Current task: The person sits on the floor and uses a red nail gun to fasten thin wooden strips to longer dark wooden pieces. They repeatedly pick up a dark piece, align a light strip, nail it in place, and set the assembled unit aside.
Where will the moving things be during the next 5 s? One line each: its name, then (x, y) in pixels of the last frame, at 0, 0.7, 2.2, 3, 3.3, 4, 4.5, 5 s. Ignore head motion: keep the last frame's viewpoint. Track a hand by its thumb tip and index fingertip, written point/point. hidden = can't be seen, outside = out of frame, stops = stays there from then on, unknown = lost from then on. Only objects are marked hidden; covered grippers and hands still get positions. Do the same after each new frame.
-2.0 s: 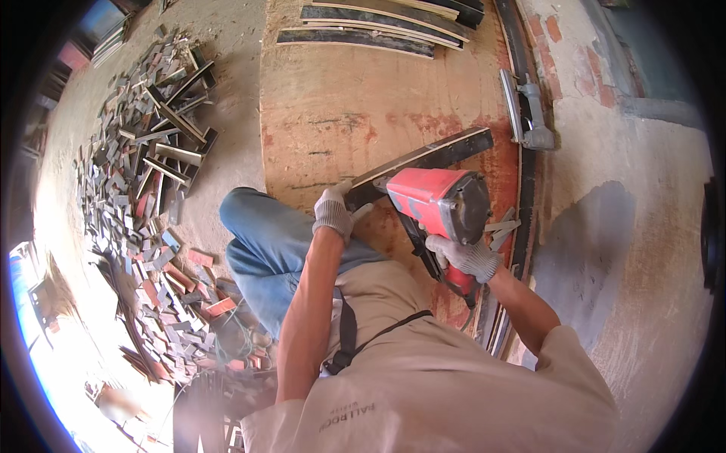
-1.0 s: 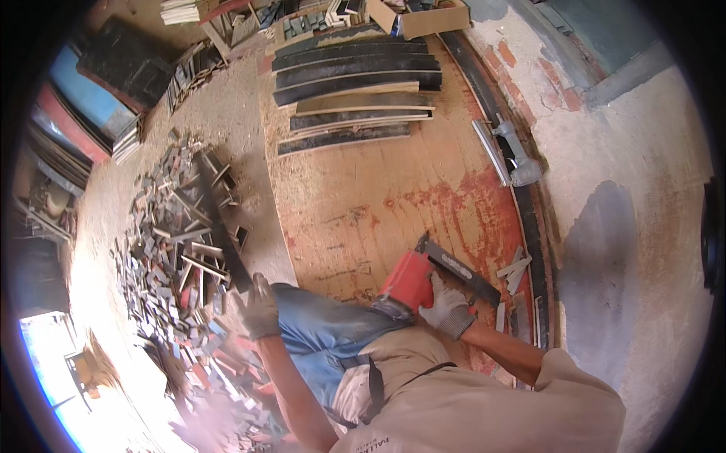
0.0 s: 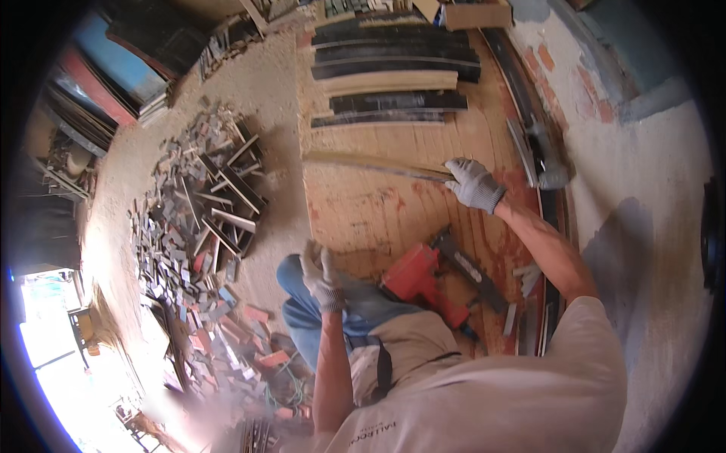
dark and light wooden strip assembly: (383, 166) (395, 227) (393, 240) (390, 233) (393, 235) stops
right hand: (445, 181)/(445, 169) (462, 215)/(456, 200) (462, 215)/(463, 211) (461, 206)/(461, 202) stops

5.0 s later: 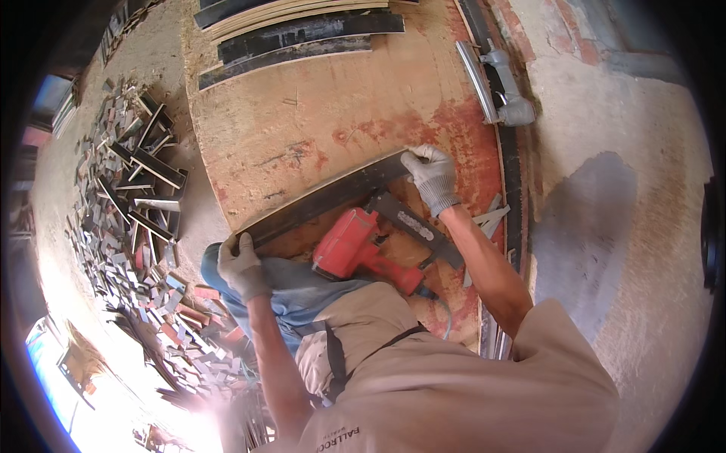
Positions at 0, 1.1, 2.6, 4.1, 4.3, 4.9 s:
red nail gun: (366, 247) (370, 244) (454, 189) (441, 230) (436, 233) (422, 238)
dark and light wooden strip assembly: (324, 198) (372, 211) (301, 268) (342, 287) (357, 259) (337, 260)
left hand: (245, 236)/(235, 233) (344, 173)/(336, 174) (343, 170)/(337, 174) (298, 221)/(299, 219) (304, 216)/(311, 212) (323, 224)/(312, 213)
right hand: (402, 154)/(402, 150) (383, 260)/(399, 222) (447, 218)/(447, 223) (436, 247)/(439, 259) (427, 250)/(431, 264) (416, 254)/(418, 263)

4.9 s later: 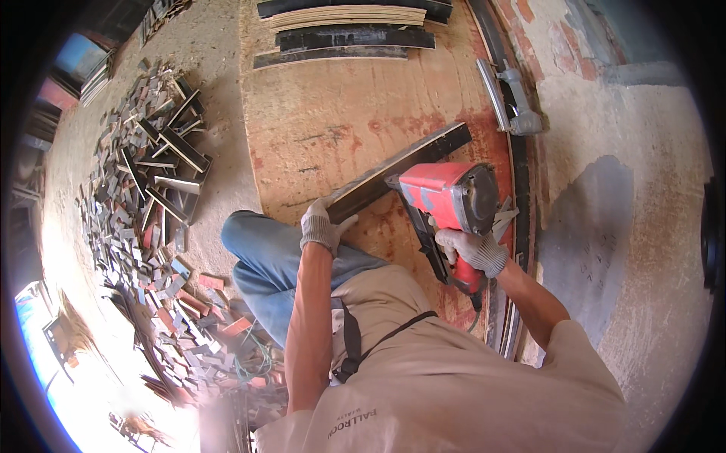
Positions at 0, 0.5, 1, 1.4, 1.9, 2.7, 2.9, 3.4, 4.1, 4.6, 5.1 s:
red nail gun: (447, 211) (423, 220) (408, 225) (423, 229) (393, 231) stops
dark and light wooden strip assembly: (395, 171) (400, 168) (394, 164) (380, 166) (178, 173) stops
worn dark and light wooden strip assembly: (334, 50) (334, 50) (334, 50) (334, 50) (334, 50) (320, 84) (330, 145) (354, 155) (360, 159) (369, 181) (357, 184)
left hand: (349, 209)/(339, 199) (346, 203)/(338, 198) (335, 204)/(334, 200) (331, 210)/(313, 192) (229, 240)/(229, 225) (274, 219)/(259, 212) (290, 202)/(256, 186) (294, 191)/(292, 177) (287, 192)/(279, 182) (277, 186)/(270, 191) (269, 186)/(269, 190)
right hand: (438, 233)/(439, 243) (415, 247)/(422, 249) (402, 259)/(400, 247) (417, 258)/(422, 225) (394, 120)/(407, 94) (374, 112)/(378, 83) (392, 135)/(386, 121) (416, 159)/(415, 123) (427, 143)/(426, 134) (456, 153)/(450, 152) (439, 157)/(438, 156)

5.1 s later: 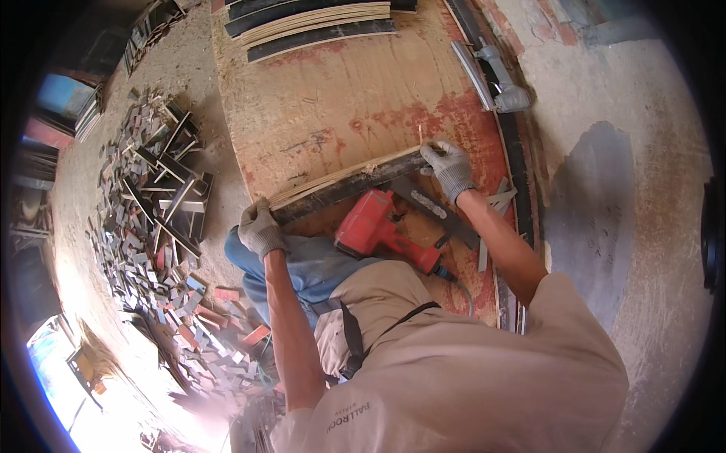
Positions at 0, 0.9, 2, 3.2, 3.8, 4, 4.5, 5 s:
red nail gun: (385, 228) (385, 228) (385, 228) (385, 228) (385, 228) (384, 229) (469, 185) (470, 166)
worn dark and light wooden strip assembly: (346, 185) (342, 182) (339, 173) (340, 163) (337, 172) stops
left hand: (263, 198)/(264, 202) (265, 206)/(259, 204) (260, 214)/(257, 214) (301, 188)/(291, 181) (337, 172)/(332, 171) stops
right hand: (425, 146)/(424, 145) (417, 151)/(414, 149) (412, 153)/(413, 148) (409, 150)/(412, 151) (409, 196)/(421, 169) (387, 254)/(408, 210) (452, 208)/(456, 218) (461, 188)/(464, 202)

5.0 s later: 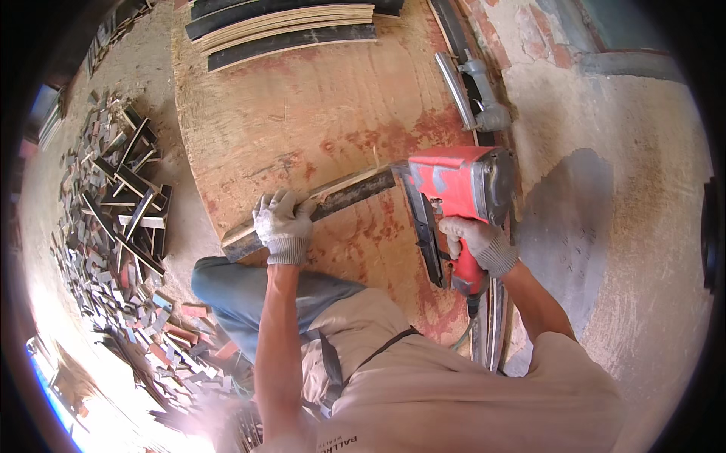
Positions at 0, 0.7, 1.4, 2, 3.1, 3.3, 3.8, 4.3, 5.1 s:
red nail gun: (456, 204) (400, 249) (385, 243) (385, 243) (385, 247) (416, 242) (456, 203) (453, 201) (416, 213)
right hand: (443, 223)/(445, 237) (389, 274)/(420, 237) (381, 178)/(387, 191) (387, 185)/(386, 183) (379, 271)/(405, 234) (412, 262)/(424, 237) (438, 228)/(445, 241) (438, 224)/(441, 236) (406, 241)/(401, 246)

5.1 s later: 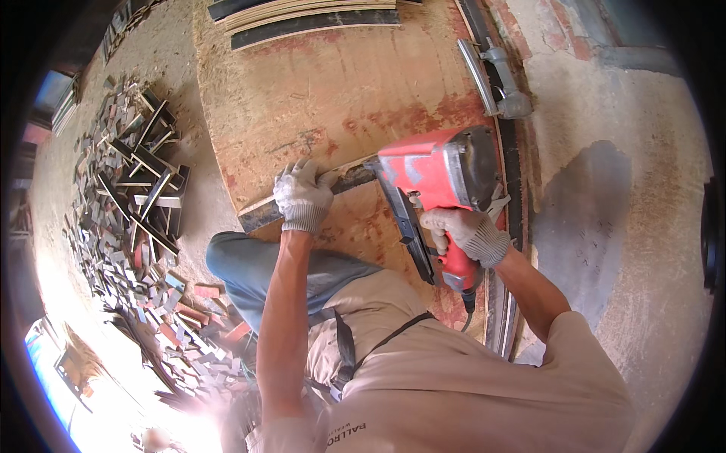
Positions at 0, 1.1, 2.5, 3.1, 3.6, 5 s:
red nail gun: (437, 190) (444, 220) (401, 241) (391, 224) (374, 213) (374, 213)
worn dark and light wooden strip assembly: (323, 188) (383, 171) (380, 162) (207, 168) hidden hidden
bunch of light and dark wooden strips: (311, 17) (311, 17) (311, 17) (311, 17) (311, 17) (299, 62)
left hand: (331, 174)/(323, 175) (316, 208)/(315, 209) (321, 210)/(320, 202) (198, 256)/(199, 241) (263, 241)/(252, 234) (263, 234)/(243, 230)
right hand: (425, 219)/(420, 225) (430, 240)/(438, 256) (396, 262)/(393, 251) (387, 243)/(409, 205) (361, 75)/(373, 50) (373, 81)/(370, 62)

